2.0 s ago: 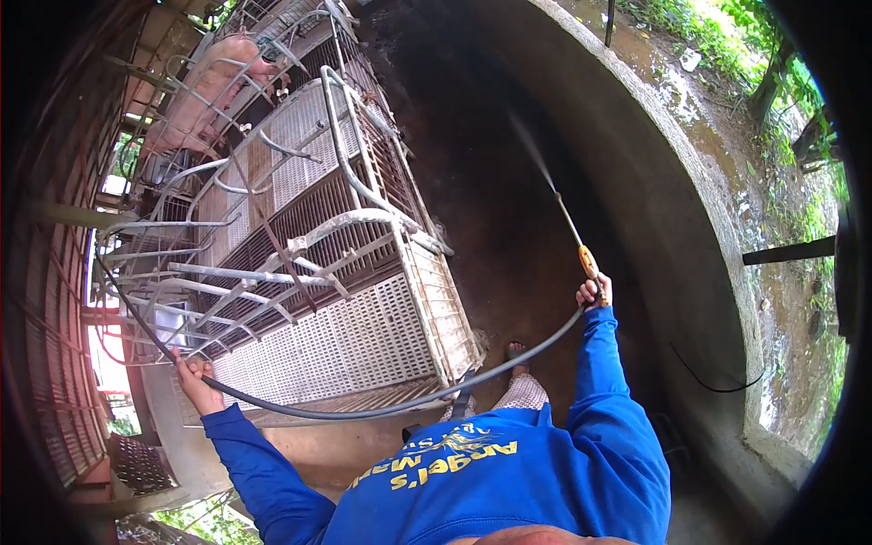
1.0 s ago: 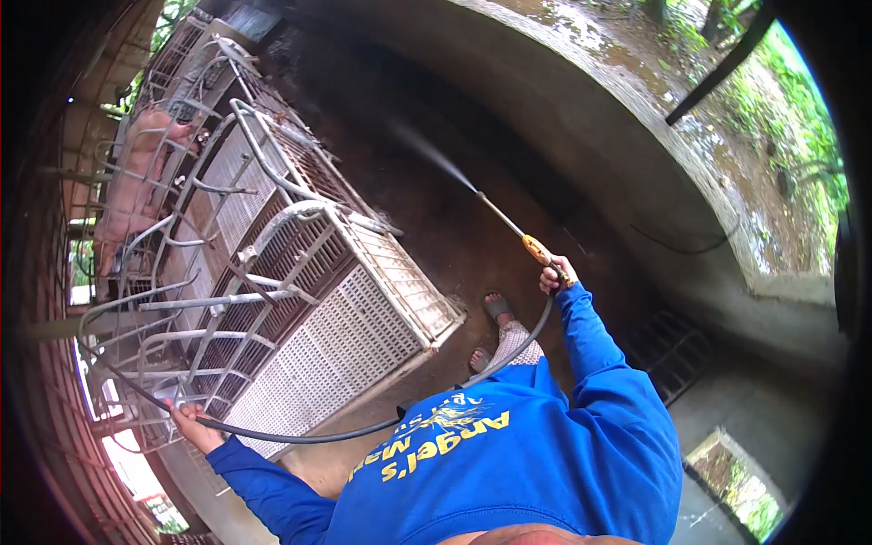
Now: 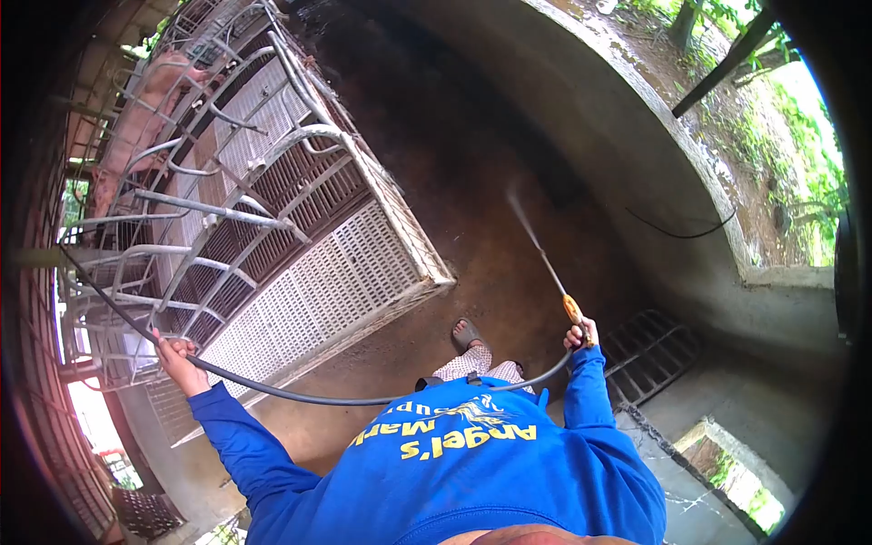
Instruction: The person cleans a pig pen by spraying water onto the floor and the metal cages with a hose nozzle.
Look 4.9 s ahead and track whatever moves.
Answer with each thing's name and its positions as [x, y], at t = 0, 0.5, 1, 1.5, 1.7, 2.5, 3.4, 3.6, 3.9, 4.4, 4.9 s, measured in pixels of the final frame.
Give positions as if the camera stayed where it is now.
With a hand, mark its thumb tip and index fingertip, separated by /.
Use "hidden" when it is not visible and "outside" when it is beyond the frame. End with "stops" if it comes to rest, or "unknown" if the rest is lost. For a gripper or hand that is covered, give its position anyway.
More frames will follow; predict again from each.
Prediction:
spray gun with orange handle: [565, 297] [501, 208] [488, 143] [482, 147] [477, 149] [435, 36] [388, 22] [380, 36] [376, 40] [373, 35] [349, 17]
black hose: [371, 402] [366, 409] [422, 396] [413, 423] [410, 426] [390, 358] [357, 215] [353, 162] [352, 149] [357, 157] [219, 173]
left hand: [161, 338]/[157, 326] [147, 352]/[143, 341] [163, 377]/[160, 364] [97, 404]/[97, 385] [90, 397]/[93, 383] [62, 376]/[64, 357] [37, 203]/[36, 221] unknown
right hand: [585, 317]/[578, 321] [530, 227]/[518, 230] [516, 155]/[502, 154] [509, 161]/[506, 167] [502, 165]/[495, 168] [442, 34]/[436, 39] [399, 25]/[394, 29] [392, 36]/[386, 42] [388, 40]/[384, 45] [386, 36]/[384, 43] [354, 16]/[351, 18]

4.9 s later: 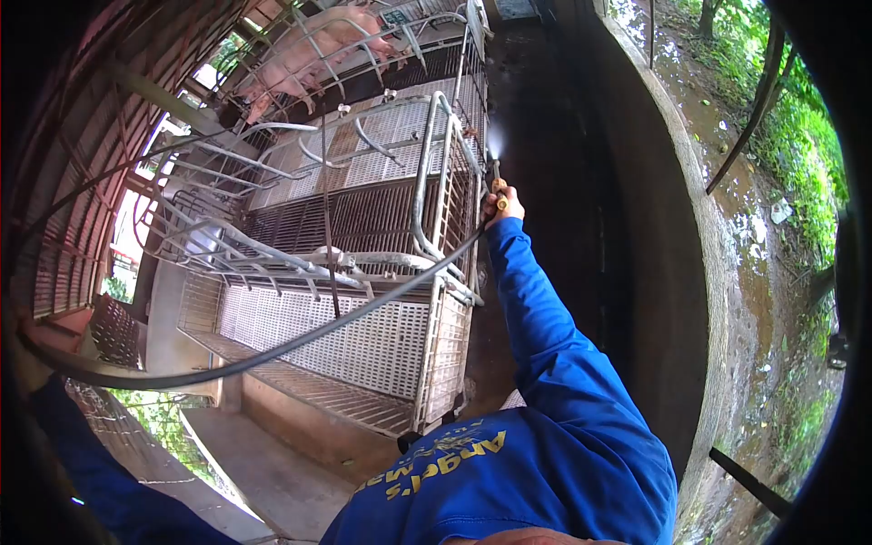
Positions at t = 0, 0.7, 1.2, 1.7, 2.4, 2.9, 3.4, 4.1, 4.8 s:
spray gun with orange handle: [499, 185] [477, 138] [382, 223] [380, 285] [476, 294] [496, 287] [479, 224] [462, 167] [529, 166]
black hose: [279, 350] [237, 305] [167, 330] [302, 456] [358, 494] [326, 477] [368, 472] [371, 443] [398, 424]
right hand: [505, 186]/[499, 189] [486, 137]/[478, 136] [397, 219]/[384, 220] [385, 301]/[386, 289] [481, 312]/[485, 299] [501, 315]/[509, 294] [479, 248]/[484, 232] [454, 177]/[459, 169] [527, 176]/[527, 171]

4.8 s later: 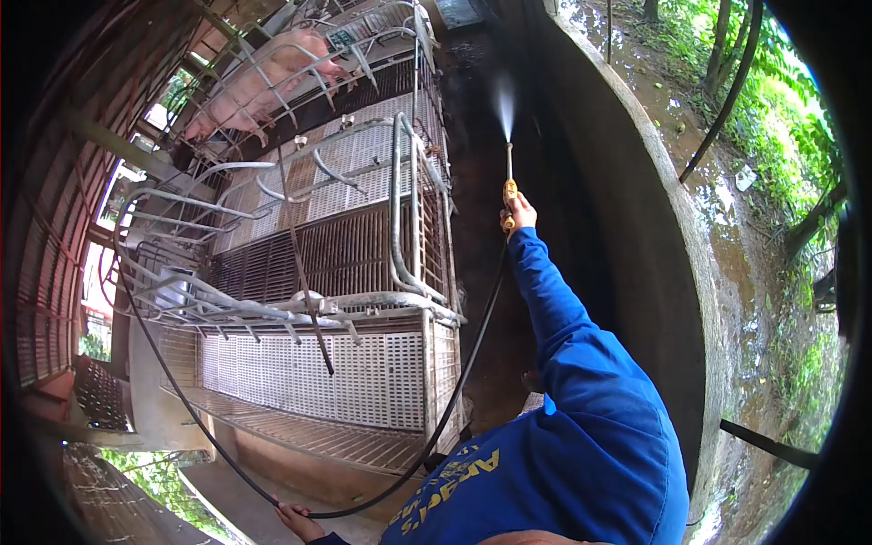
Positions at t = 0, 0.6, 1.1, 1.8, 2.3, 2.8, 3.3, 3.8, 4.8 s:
spray gun with orange handle: [510, 185] [588, 229] [606, 286] [596, 243] [594, 236] [589, 228] [582, 208] [580, 201] [574, 186]
black hose: [416, 466] [382, 506] [357, 514] [457, 453] [459, 442] [461, 435] [464, 416] [471, 417] [499, 366]
left hand: [281, 506]/[276, 497] [287, 495]/[283, 487] [278, 491]/[277, 486] [280, 484]/[280, 478] [280, 483]/[280, 476] [281, 483]/[281, 476] [286, 477]/[285, 470] [288, 475]/[287, 467] [301, 444]/[297, 444]
right hand: [510, 196]/[508, 190] [598, 257]/[593, 244] [616, 314]/[608, 315] [606, 269]/[598, 270] [604, 261]/[594, 260] [598, 250]/[589, 247] [592, 230]/[583, 224] [589, 223]/[583, 214] [582, 203]/[578, 197]

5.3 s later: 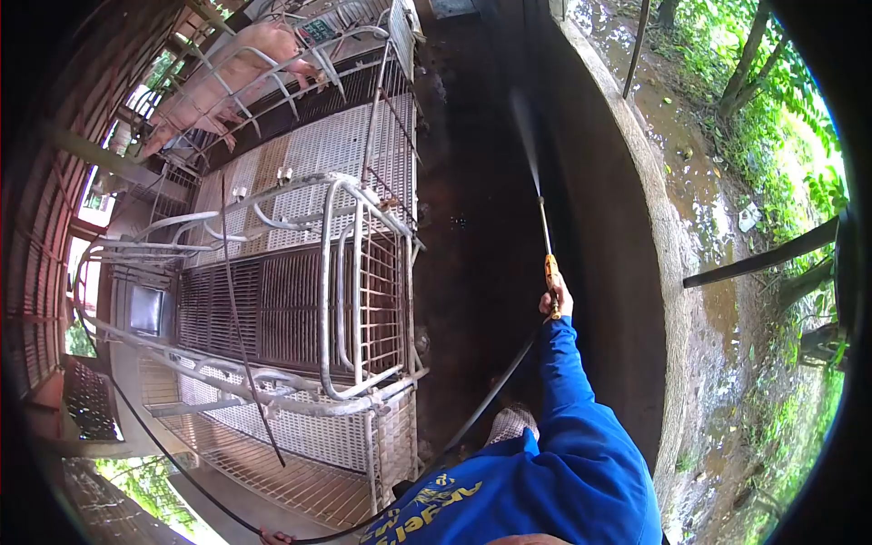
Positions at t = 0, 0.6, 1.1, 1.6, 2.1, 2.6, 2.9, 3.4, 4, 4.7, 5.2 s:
spray gun with orange handle: [550, 259] [551, 225] [557, 231] [570, 244] [555, 263] [559, 255] [565, 244] [558, 223] [565, 224] [551, 191] [546, 185]
black hose: [439, 456] [438, 445] [444, 449] [441, 460] [450, 460] [440, 459] [440, 456] [438, 446] [440, 442] [433, 433] [434, 428]
left hand: [262, 533]/[267, 529] [263, 517]/[271, 518] [262, 519]/[272, 519] [262, 517]/[263, 510] [261, 525]/[267, 523] [260, 527]/[261, 519] [262, 521]/[262, 514] [262, 517]/[263, 509] stops
right hand: [558, 283]/[554, 270] [561, 249]/[556, 237] [566, 256]/[561, 244] [582, 269]/[575, 257] [567, 285]/[561, 273] [566, 278]/[563, 266] [571, 268]/[568, 255] [567, 247]/[563, 235] [572, 246]/[567, 235] [560, 216]/[555, 204] [557, 208]/[552, 198]

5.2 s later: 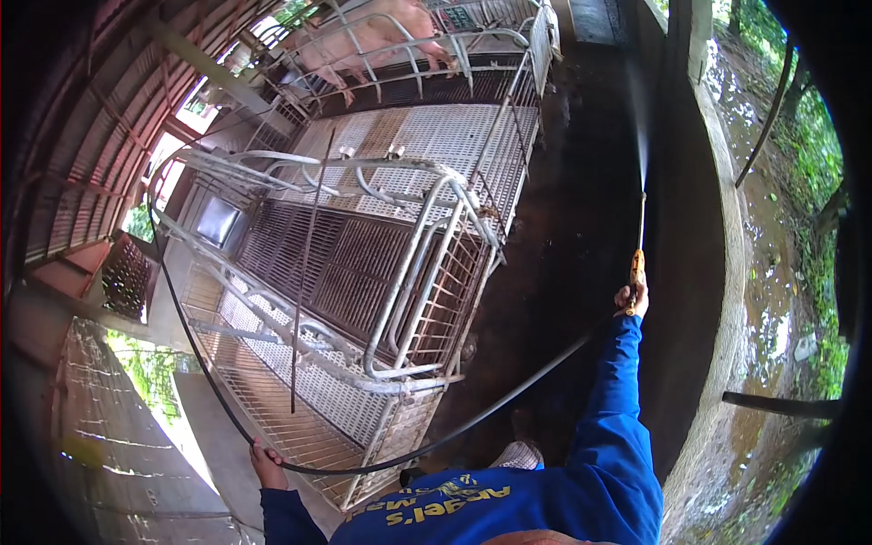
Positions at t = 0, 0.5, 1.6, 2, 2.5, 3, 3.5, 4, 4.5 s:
spray gun with orange handle: [639, 253] [640, 252] [646, 265] [650, 256] [652, 262] [657, 287] [656, 279] [650, 268] [650, 269]
right hand: [641, 280]/[640, 267] [641, 277]/[640, 264] [648, 293]/[646, 279] [651, 285]/[650, 270] [654, 290]/[653, 275] [658, 315]/[657, 300] [654, 306]/[654, 292] [651, 296]/[651, 280] [650, 295]/[650, 281]

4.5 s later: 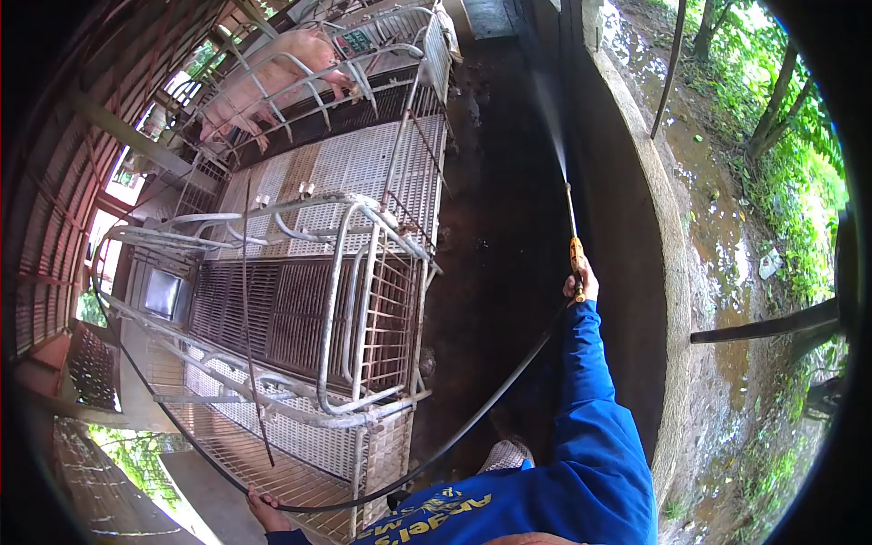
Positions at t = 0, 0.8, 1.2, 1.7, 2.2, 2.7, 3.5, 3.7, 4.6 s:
spray gun with orange handle: [575, 241] [578, 249] [574, 244] [567, 225] [571, 217] [574, 212] [582, 237] [579, 227] [522, 227]
left hand: [250, 493]/[253, 487] [266, 481]/[272, 491] [264, 483]/[271, 492] [259, 485]/[263, 483] [259, 483]/[263, 478] [260, 480]/[265, 476] [261, 479]/[265, 474] [262, 477]/[266, 473] [256, 493]/[259, 488]
right hand: [582, 267]/[579, 253] [581, 278]/[580, 262] [575, 272]/[577, 256] [573, 252]/[571, 236] [581, 239]/[575, 226] [582, 234]/[577, 222] [591, 254]/[584, 245] [588, 247]/[582, 236] [521, 248]/[522, 236]

